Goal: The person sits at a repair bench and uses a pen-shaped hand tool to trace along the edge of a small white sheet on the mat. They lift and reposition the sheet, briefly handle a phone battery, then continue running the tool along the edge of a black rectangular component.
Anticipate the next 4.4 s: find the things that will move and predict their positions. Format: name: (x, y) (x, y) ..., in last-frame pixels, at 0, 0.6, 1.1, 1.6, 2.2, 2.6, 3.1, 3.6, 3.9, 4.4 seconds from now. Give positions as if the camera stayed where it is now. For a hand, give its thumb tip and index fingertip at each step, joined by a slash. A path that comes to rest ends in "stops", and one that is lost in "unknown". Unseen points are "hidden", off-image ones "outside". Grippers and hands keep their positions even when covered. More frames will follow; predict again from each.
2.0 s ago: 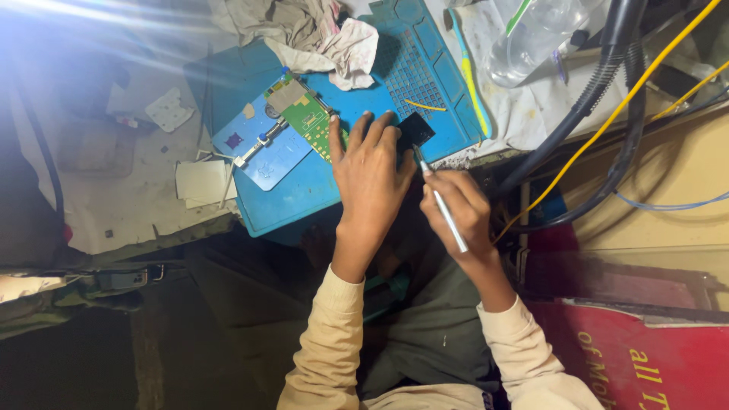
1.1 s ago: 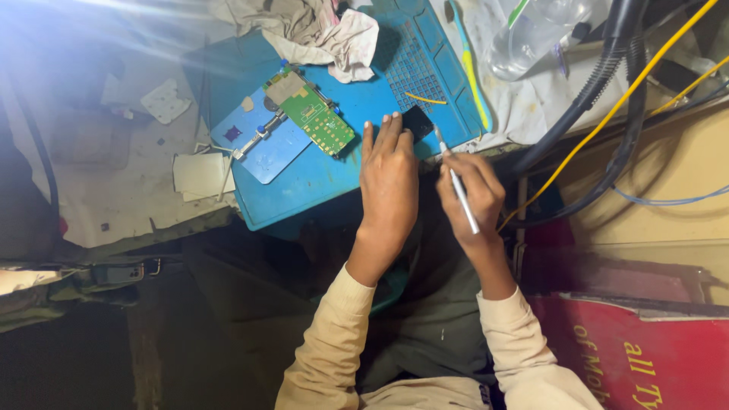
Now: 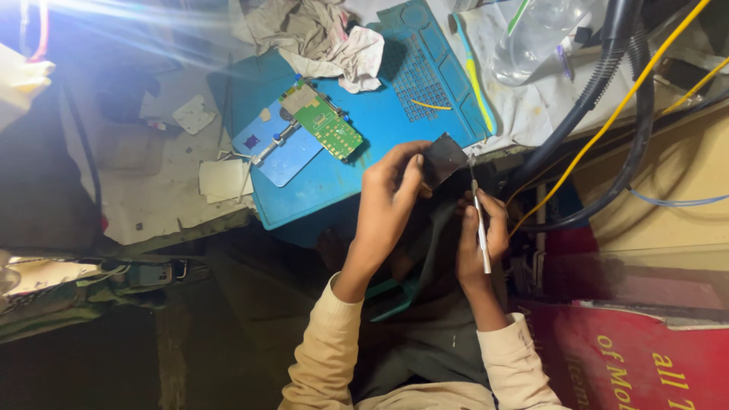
silver pen-shaped craft knife: (480, 222) (500, 175) (573, 183) (535, 202) (505, 191) (500, 177) (487, 211) (473, 210) (474, 210) (471, 204)
small black rectangular display panel: (442, 161) (442, 203) (438, 212) (440, 212) (428, 208) (420, 137) stops
left hand: (421, 162)/(430, 149) (419, 207)/(428, 180) (411, 218)/(419, 197) (412, 221)/(415, 194) (404, 214)/(410, 192) (415, 150)/(407, 126) (426, 169)/(418, 129) (423, 163)/(415, 148) (424, 162)/(413, 148) (421, 174)/(416, 148)
right hand: (471, 211)/(478, 193) (452, 182)/(462, 157) (551, 156)/(556, 149) (483, 202)/(491, 179) (454, 184)/(468, 180) (491, 134)/(493, 116) (472, 193)/(468, 172) (458, 195)/(459, 183) (459, 192)/(460, 182) (456, 187)/(453, 177)

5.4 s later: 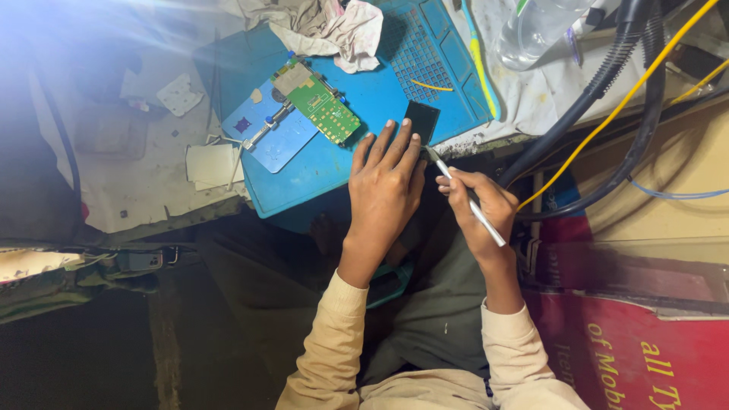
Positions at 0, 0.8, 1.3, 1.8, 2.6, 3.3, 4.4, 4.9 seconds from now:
crumpled off-white cloth: (320, 26) (320, 26) (320, 26) (303, 4) hidden hidden hidden hidden
left hand: (420, 163)/(415, 137) (422, 159)/(417, 132) (425, 160)/(417, 135) (357, 31)/outside outside (389, 258)/(398, 235) (411, 161)/(413, 137) (412, 161)/(414, 136)
right hand: (454, 180)/(452, 169) (450, 173)/(451, 163) (452, 168)/(453, 159) (461, 177)/(475, 160) (449, 172)/(456, 155) (456, 182)/(466, 167) (438, 170)/(443, 161) (436, 174)/(439, 162)

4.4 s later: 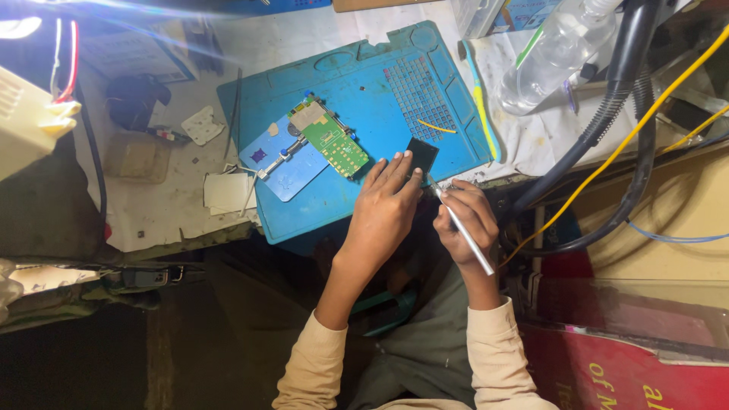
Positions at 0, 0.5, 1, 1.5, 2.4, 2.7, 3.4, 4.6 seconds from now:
silver pen-shaped craft knife: (460, 224) (458, 228) (461, 222) (444, 186) (476, 196) (476, 198) (468, 199) (454, 160)
small black rectangular display panel: (420, 157) (420, 156) (421, 156) (410, 153) stops
right hand: (441, 202)/(446, 194) (439, 207)/(442, 195) (446, 201)/(452, 190) (434, 176)/(432, 153) (444, 173)/(449, 172) (444, 173)/(448, 173) (439, 173)/(445, 172) (438, 154)/(439, 146)

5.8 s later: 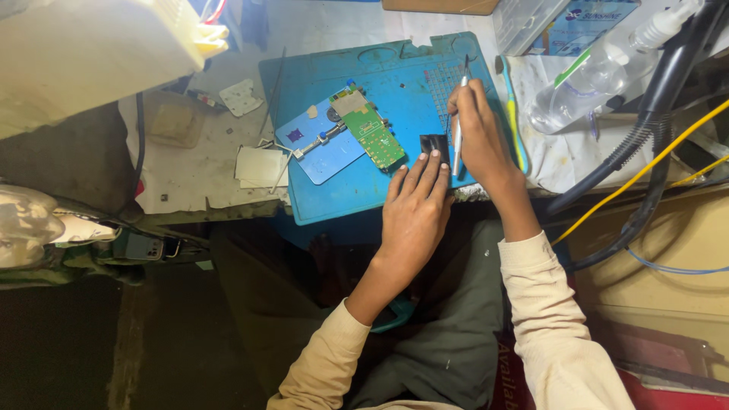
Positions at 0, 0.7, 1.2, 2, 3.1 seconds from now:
silver pen-shaped craft knife: (460, 118) (443, 110) (512, 215) (475, 154) (477, 140)
right hand: (461, 114)/(456, 101) (432, 107)/(430, 97) (494, 180)/(491, 169) (445, 140)/(448, 126) (438, 132)/(444, 118)

